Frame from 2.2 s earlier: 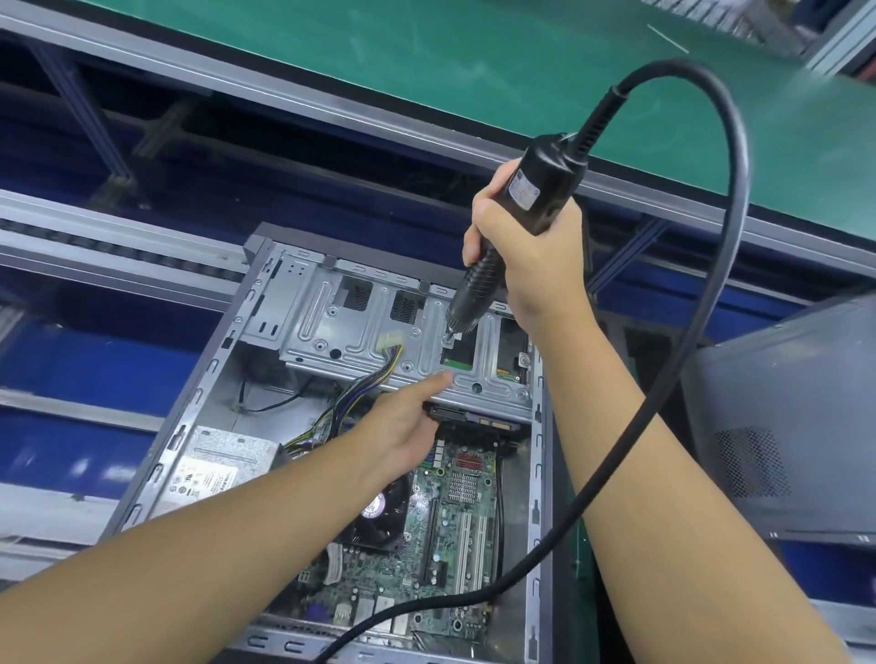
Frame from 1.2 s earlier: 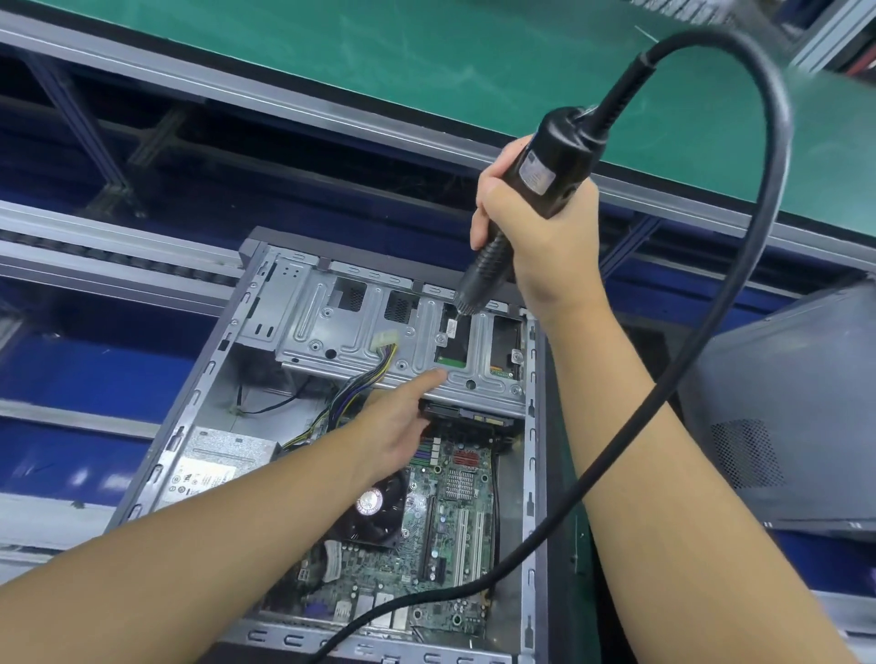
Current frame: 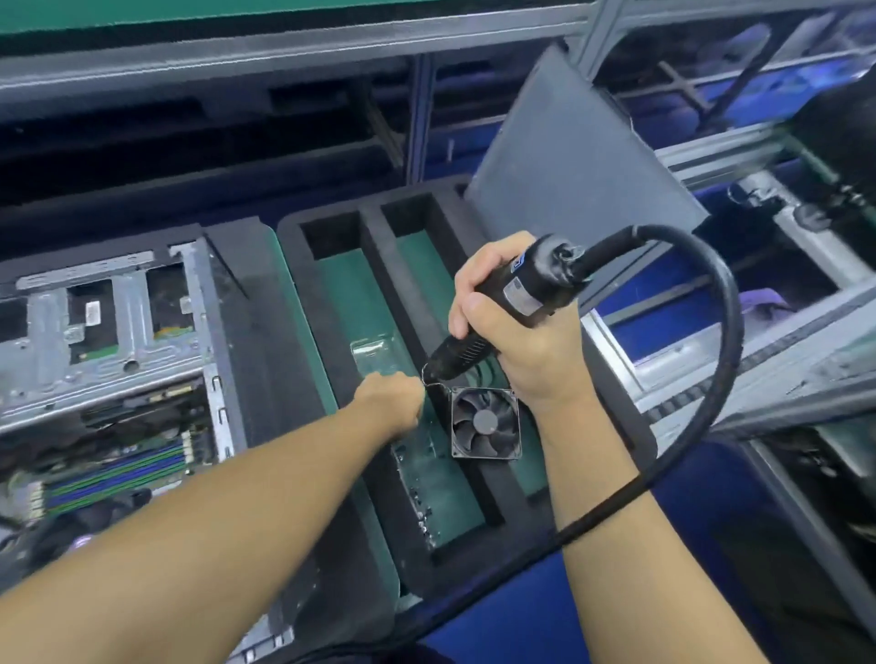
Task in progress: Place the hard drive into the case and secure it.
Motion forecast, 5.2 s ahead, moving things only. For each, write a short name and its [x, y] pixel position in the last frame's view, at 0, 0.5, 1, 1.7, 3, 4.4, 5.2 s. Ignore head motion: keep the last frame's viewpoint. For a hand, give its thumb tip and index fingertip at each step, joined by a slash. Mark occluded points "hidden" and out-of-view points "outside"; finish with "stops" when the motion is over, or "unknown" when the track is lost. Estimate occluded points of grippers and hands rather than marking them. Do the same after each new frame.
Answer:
black corded electric screwdriver: [504, 304] [547, 309] [528, 305] [123, 89] outside [34, 161] [57, 165]
small silver screw: hidden hidden hidden hidden [122, 369] [24, 356] [44, 354]
left hand: [404, 411]/[408, 407] [418, 419]/[430, 417] [425, 408]/[432, 407] [204, 334]/[195, 329] [133, 385]/[123, 373] [154, 359]/[178, 387] [174, 362]/[187, 380]
right hand: [460, 295]/[474, 275] [498, 299]/[511, 281] [478, 300]/[492, 280] outside outside outside outside

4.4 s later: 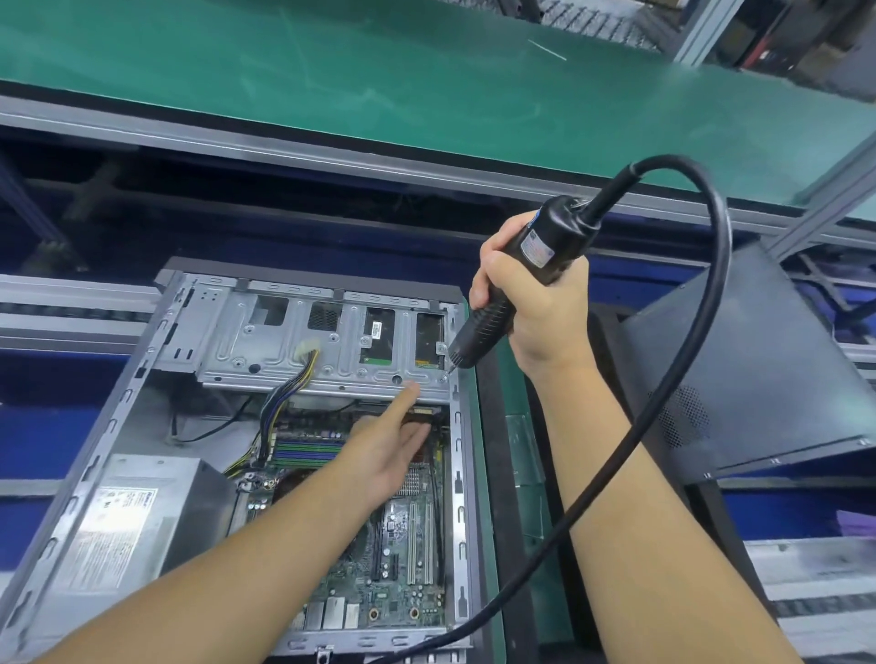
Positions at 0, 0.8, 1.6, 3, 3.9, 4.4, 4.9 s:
black corded electric screwdriver: [523, 274] [520, 274] [509, 275] [532, 265] [546, 255] [528, 264] [518, 262]
small silver screw: [448, 372] [447, 374] [446, 373] [442, 362] [443, 355] [443, 362] [444, 371]
left hand: [421, 384]/[397, 404] [422, 389]/[414, 404] [421, 388]/[410, 405] [438, 376]/[440, 356] [433, 366]/[438, 356] [441, 358]/[443, 344] [430, 386]/[420, 404]
right hand: [483, 256]/[491, 247] [480, 256]/[485, 249] [470, 262]/[474, 250] [488, 246]/[499, 237] [502, 233]/[514, 220] [486, 248]/[494, 238] [474, 249]/[483, 240]

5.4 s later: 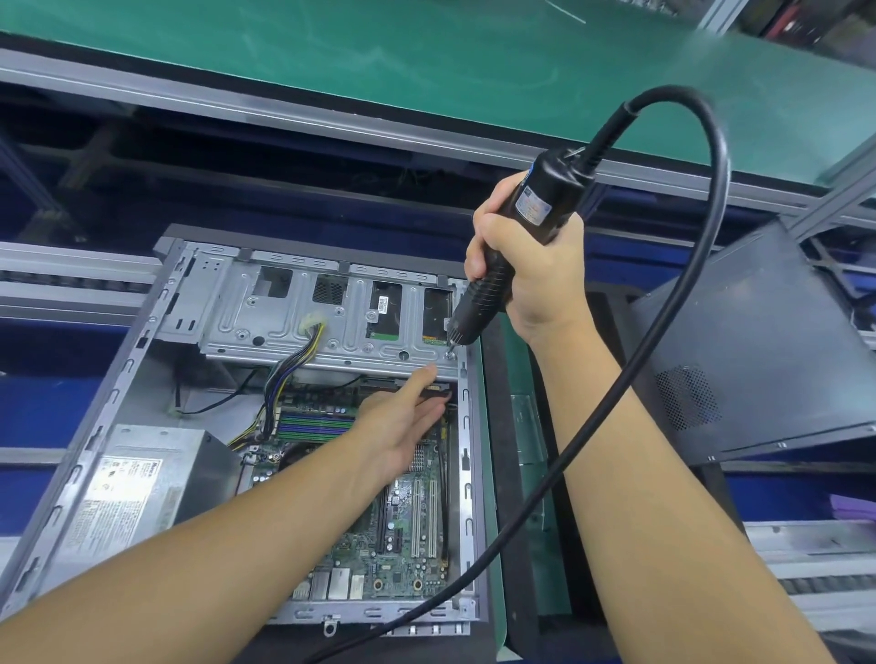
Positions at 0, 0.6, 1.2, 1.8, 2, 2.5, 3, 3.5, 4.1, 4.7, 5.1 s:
black corded electric screwdriver: [520, 238] [515, 244] [492, 246] [494, 248] [495, 248] [499, 250] [630, 248] [727, 389] [733, 427] [768, 389] [760, 225]
left hand: [437, 367]/[425, 386] [435, 366]/[426, 385] [436, 367]/[430, 384] [437, 368]/[434, 383] [437, 368]/[432, 383] [437, 367]/[433, 383] [498, 366]/[462, 398] [542, 464]/[544, 470] [527, 512]/[531, 511] [566, 485]/[568, 485] [498, 322]/[504, 316]
right hand: [476, 225]/[483, 217] [474, 232]/[482, 223] [449, 237]/[455, 236] [451, 238]/[454, 233] [452, 240]/[457, 240] [457, 238]/[460, 231] [573, 227]/[596, 209] [674, 367]/[698, 357] [678, 407]/[707, 401] [707, 365]/[732, 359] [688, 187]/[721, 168]

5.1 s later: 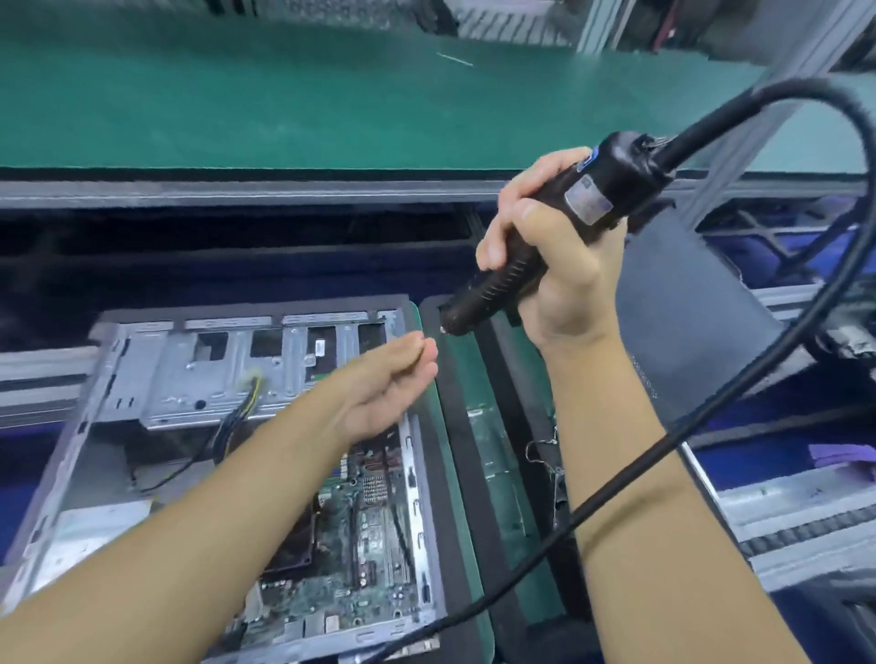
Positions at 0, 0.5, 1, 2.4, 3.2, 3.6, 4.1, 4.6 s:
black corded electric screwdriver: [561, 227] [439, 226] [456, 240] [365, 263] [322, 273] [317, 278] [309, 276] [299, 280]
small silver screw: hidden [385, 342] [389, 348] [337, 378] [310, 385] stops
left hand: [420, 343]/[424, 337] [363, 360]/[374, 351] [371, 355]/[381, 356] [319, 400]/[319, 420] [324, 402]/[311, 417] [324, 401]/[308, 415] [324, 400]/[305, 417] [324, 400]/[298, 415]
right hand: [503, 207]/[518, 189] [386, 202]/[394, 185] [405, 218]/[417, 199] [321, 254]/[319, 241] [283, 267]/[281, 257] [279, 270]/[275, 263] [271, 273]/[265, 265] [258, 276]/[256, 270]

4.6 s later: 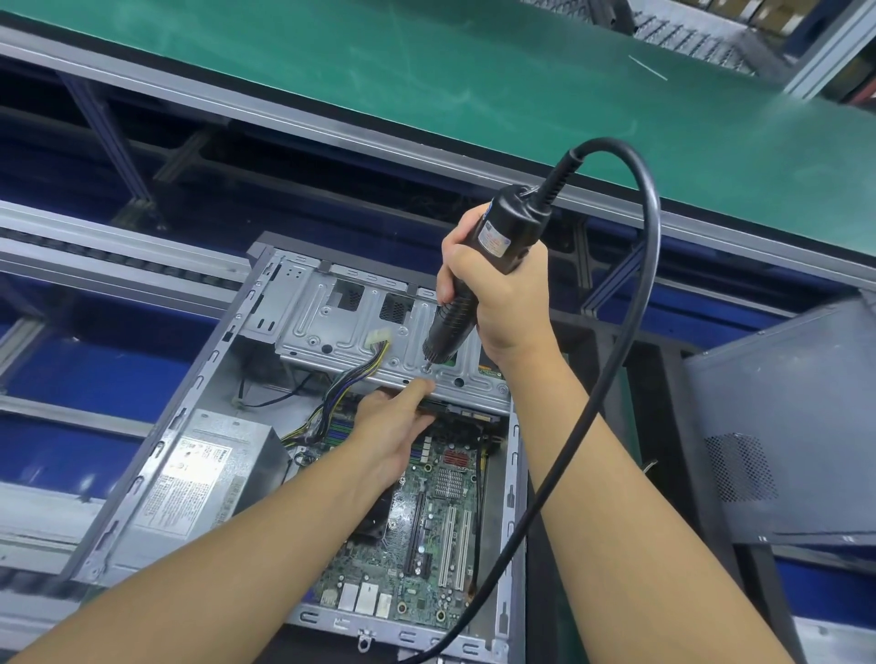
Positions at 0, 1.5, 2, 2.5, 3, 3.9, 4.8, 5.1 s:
black corded electric screwdriver: [486, 268] [491, 275] [702, 320] outside outside outside [719, 307] [708, 311]
left hand: [434, 383]/[403, 388] [434, 378]/[414, 388] [520, 411]/[499, 450] [590, 554]/[583, 553] [545, 615]/[558, 591] [576, 495]/[590, 499] [493, 392]/[493, 381] [494, 397]/[505, 387]
right hand: [446, 251]/[450, 246] [451, 258]/[452, 249] [636, 290]/[665, 279] [819, 491]/[843, 491] [818, 549]/[863, 554] [840, 384]/[872, 379] [659, 265]/[676, 253] [642, 279]/[657, 265]

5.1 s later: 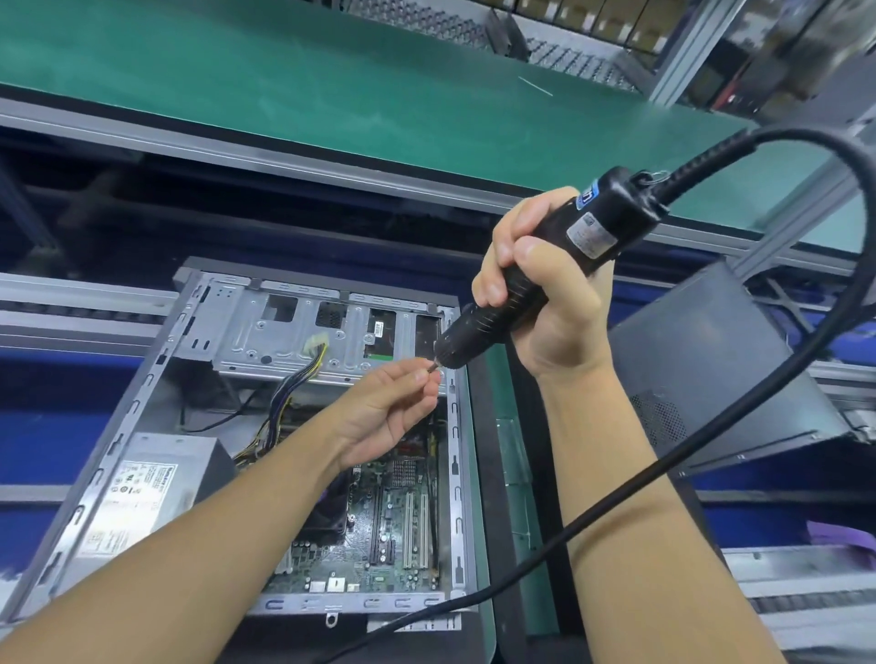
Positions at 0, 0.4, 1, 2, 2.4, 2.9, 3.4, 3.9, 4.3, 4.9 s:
black corded electric screwdriver: [554, 263] [572, 246] [513, 241] [486, 246] [484, 245] [482, 248] stops
small silver screw: [433, 367] [441, 346] hidden hidden hidden [439, 344] stops
left hand: [426, 377]/[433, 366] [438, 356]/[438, 346] [445, 337]/[448, 323] [439, 344]/[442, 337] [418, 336]/[435, 331] [397, 414]/[404, 436] [391, 392]/[386, 410] [392, 380]/[374, 385] stops
right hand: [505, 245]/[514, 233] [527, 225]/[538, 214] [479, 231]/[486, 223] [453, 240]/[455, 235] [451, 240]/[454, 234] [450, 241]/[453, 238] [446, 239]/[448, 235] stops

